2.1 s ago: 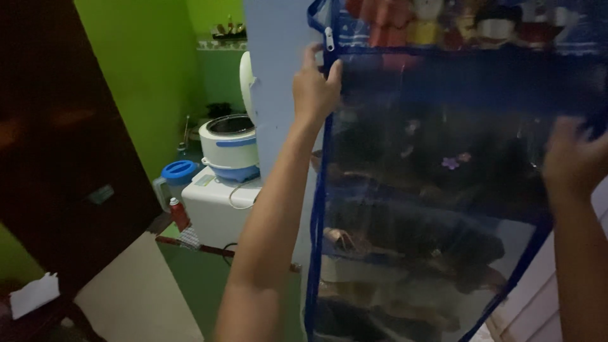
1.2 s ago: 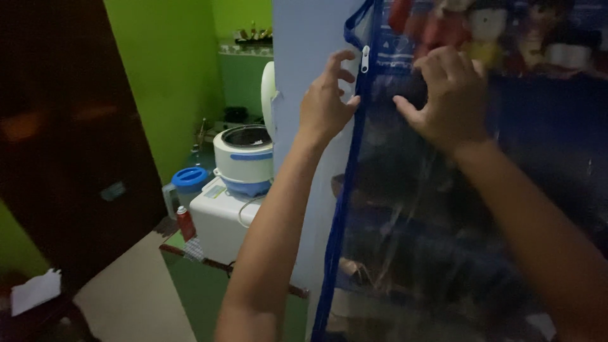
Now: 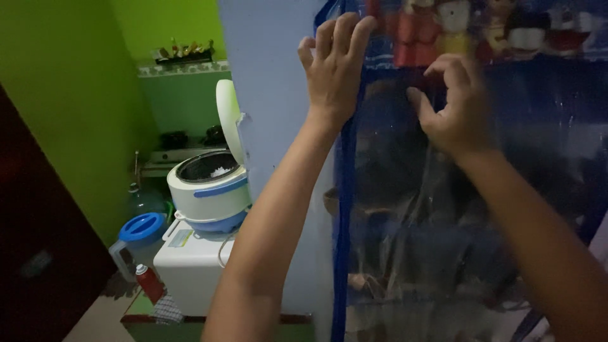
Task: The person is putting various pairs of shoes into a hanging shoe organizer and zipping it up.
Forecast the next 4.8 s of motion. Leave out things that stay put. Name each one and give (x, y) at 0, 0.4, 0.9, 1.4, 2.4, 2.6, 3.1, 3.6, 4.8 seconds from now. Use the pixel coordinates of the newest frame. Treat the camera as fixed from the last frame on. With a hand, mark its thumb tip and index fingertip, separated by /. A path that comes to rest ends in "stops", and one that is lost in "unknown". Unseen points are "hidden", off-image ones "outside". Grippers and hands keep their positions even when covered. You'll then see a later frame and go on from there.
blue shoe organizer with clear zip cover: (465, 209) (463, 209) (460, 212) (472, 206) (485, 204) (492, 199) (502, 191) (506, 195) (467, 212)
left hand: (354, 45)/(368, 19) (393, 72)/(388, 24) (366, 30)/(384, 26) (356, 96)/(333, 71) (388, 80)/(370, 64) (385, 80)/(379, 66) (387, 84)/(384, 67) (396, 100)/(392, 82) (358, 199)/(357, 194)
right hand: (408, 96)/(433, 77) (417, 87)/(440, 68) (413, 88)/(435, 78) (409, 98)/(421, 71) (413, 75)/(425, 47) (394, 79)/(405, 43) (412, 50)/(411, 53) (412, 49)/(417, 51) (373, 183)/(379, 186)

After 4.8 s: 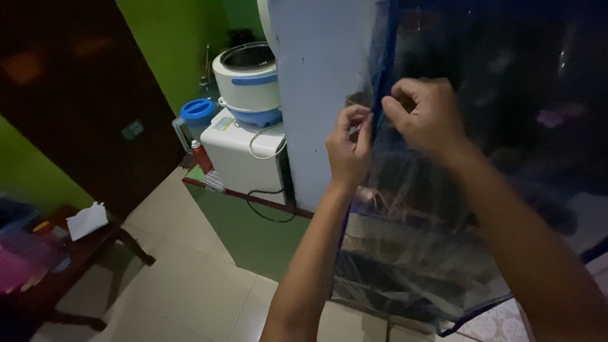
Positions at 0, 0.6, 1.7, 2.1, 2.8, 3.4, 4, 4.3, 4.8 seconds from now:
blue shoe organizer with clear zip cover: (480, 152) (487, 161) (517, 186) (522, 185) (478, 179) (465, 192) (457, 193) stops
left hand: (367, 116)/(368, 111) (364, 131)/(370, 124) (412, 40)/(401, 24) (378, 26)/(379, 32) (346, 204)/(345, 203) (360, 239)/(346, 233) (355, 242)/(347, 235) (358, 241)/(347, 230) (345, 233)/(343, 230)
right hand: (385, 100)/(393, 107) (363, 114)/(371, 113) outside outside (579, 265)/(591, 263) (544, 287)/(565, 287) (544, 291)/(560, 285) (543, 292)/(556, 286) (552, 296)/(552, 290)

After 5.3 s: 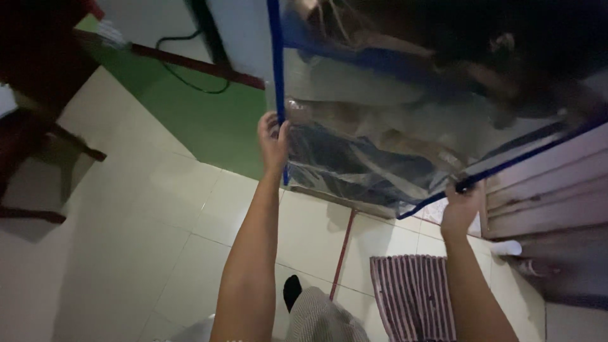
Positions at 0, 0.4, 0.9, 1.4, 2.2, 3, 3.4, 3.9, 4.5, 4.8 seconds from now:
blue shoe organizer with clear zip cover: (418, 52) (427, 62) (421, 66) (419, 70) (416, 75) (415, 72) (412, 61) (415, 47) (387, 8) (398, 24)
left hand: (287, 122)/(278, 112) (290, 141)/(286, 132) (292, 146)/(287, 141) (296, 148)/(282, 138) (287, 153)/(286, 146) (281, 153)/(282, 152) (278, 149)/(272, 138) (280, 116)/(278, 106) (236, 34)/(258, 21) (267, 23)/(279, 16)
right hand: (450, 183)/(460, 179) (439, 195)/(449, 191) (438, 200)/(450, 192) (438, 201)/(445, 195) (435, 204)/(438, 202) (437, 200)/(439, 195) (437, 199)/(446, 193) (334, 129)/(325, 101) (269, 70)/(260, 57) (272, 67)/(269, 61)

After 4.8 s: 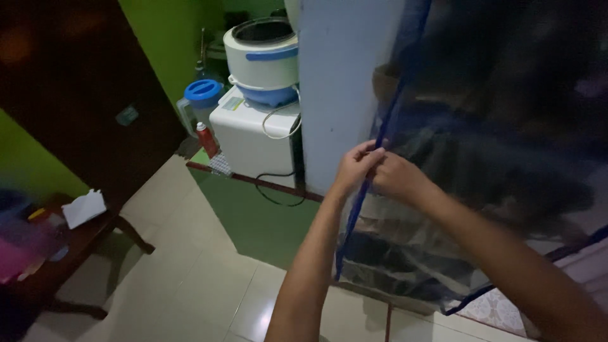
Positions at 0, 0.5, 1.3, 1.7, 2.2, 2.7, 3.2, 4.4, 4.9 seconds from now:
blue shoe organizer with clear zip cover: (480, 152) (523, 148) (557, 167) (557, 167) (540, 165) (542, 172) (546, 163) stops
black shoe with brown sole: hidden hidden hidden hidden hidden (440, 89) (440, 89) (436, 71) (420, 70)
left hand: (379, 150)/(384, 144) (382, 133)/(368, 118) (409, 62)/(418, 41) (437, 27)/outside (423, 59)/(414, 52) (424, 21)/(421, 20) (411, 50)/(420, 31) (416, 97)/(430, 49) (414, 78)/(391, 45)
right hand: (377, 177)/(373, 173) (445, 179)/(443, 161) outside outside (437, 103)/(439, 89) (391, 95)/(436, 79) (424, 92)/(447, 83) (434, 97)/(443, 95) (435, 99)/(443, 95)

